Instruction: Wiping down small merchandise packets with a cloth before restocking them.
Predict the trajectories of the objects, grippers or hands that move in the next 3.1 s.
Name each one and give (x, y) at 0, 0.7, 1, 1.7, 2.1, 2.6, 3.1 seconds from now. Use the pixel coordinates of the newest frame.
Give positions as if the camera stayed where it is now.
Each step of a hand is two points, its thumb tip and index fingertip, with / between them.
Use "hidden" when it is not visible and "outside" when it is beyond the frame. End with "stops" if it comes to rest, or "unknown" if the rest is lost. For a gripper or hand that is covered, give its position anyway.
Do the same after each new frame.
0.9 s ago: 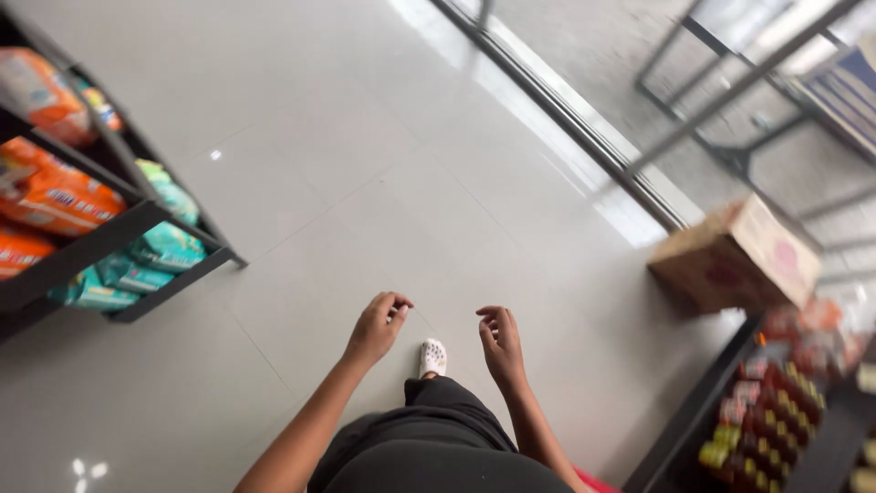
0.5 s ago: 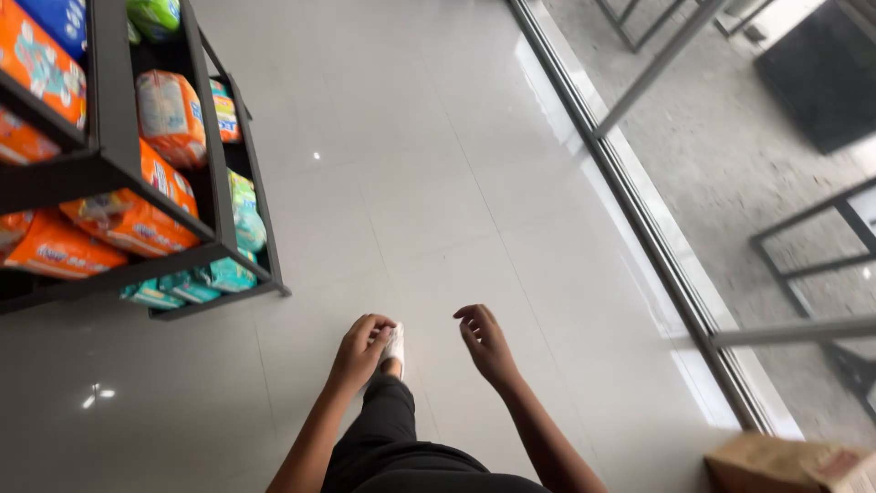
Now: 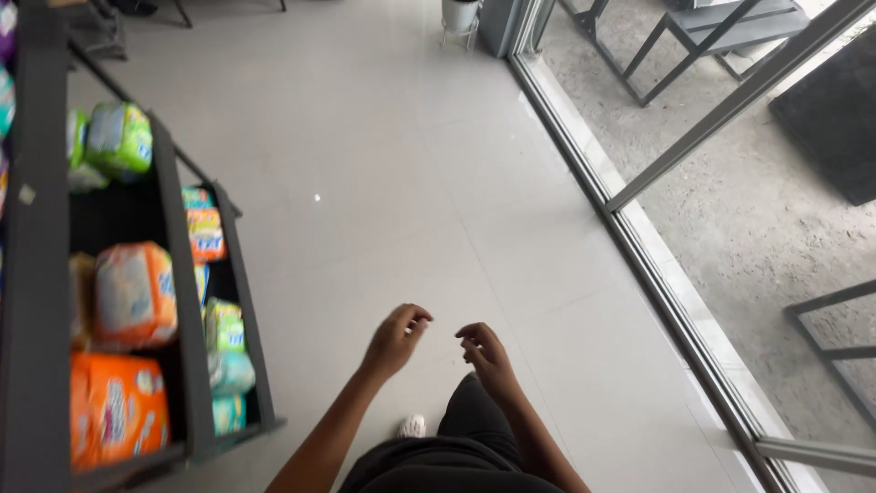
left hand: (423, 321)/(426, 320) (442, 80)/(444, 85) (398, 0)/(400, 8) outside outside outside outside
right hand: (464, 343)/(458, 339) (472, 79)/(467, 80) (447, 8)/(443, 10) outside outside outside outside

